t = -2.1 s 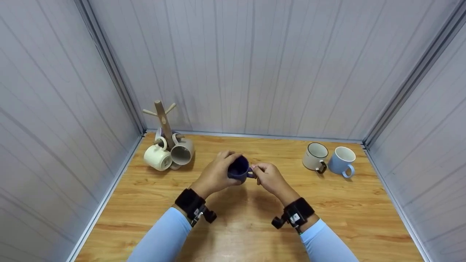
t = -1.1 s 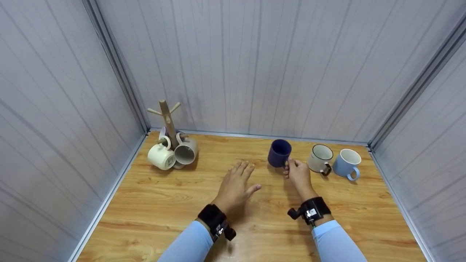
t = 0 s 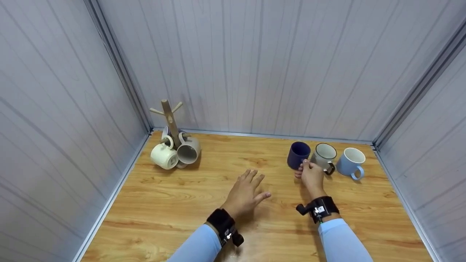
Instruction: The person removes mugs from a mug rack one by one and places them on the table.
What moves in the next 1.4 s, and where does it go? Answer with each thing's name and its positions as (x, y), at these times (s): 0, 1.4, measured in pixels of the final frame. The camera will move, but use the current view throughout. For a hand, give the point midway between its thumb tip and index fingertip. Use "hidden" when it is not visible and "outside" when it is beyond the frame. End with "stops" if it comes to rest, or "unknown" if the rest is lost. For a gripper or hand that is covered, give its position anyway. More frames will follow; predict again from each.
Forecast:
left hand: (265, 182) (249, 175)

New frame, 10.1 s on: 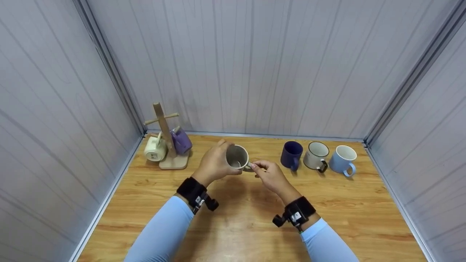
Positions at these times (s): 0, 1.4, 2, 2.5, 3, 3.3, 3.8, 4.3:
gray-beige mug: (237, 157) (251, 158) (268, 152) stops
left hand: (236, 158) (238, 155) (247, 166) (249, 170) unknown
right hand: (248, 164) (257, 168) (268, 161) (266, 161) (266, 161) (266, 160) (269, 161) (271, 154)

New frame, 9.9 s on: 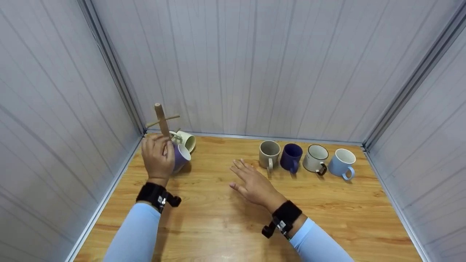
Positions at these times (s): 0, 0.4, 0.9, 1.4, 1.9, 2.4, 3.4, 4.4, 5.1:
purple mug with white interior: (181, 157) (179, 156) (178, 155) (180, 155) (197, 155) (230, 160) (231, 164) (243, 156) (246, 153)
left hand: (167, 139) (177, 154) (173, 156) (177, 157) (194, 156) (227, 161) (222, 156) (224, 160) (222, 164)
right hand: (228, 174) (229, 171) (228, 171) (229, 171) (232, 168) (244, 155) (244, 166) (243, 165) (240, 162)

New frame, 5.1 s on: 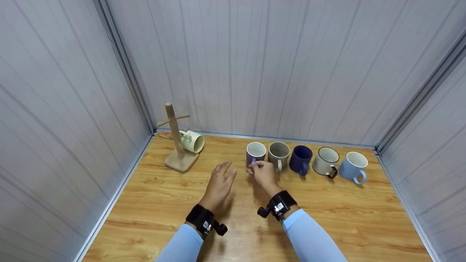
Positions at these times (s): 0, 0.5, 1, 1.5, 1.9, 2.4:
left hand: (231, 165) (231, 164) (223, 160) (203, 148) (185, 132) (170, 113)
right hand: (249, 163) (250, 164) (255, 167) (249, 167) (237, 166) (224, 170)

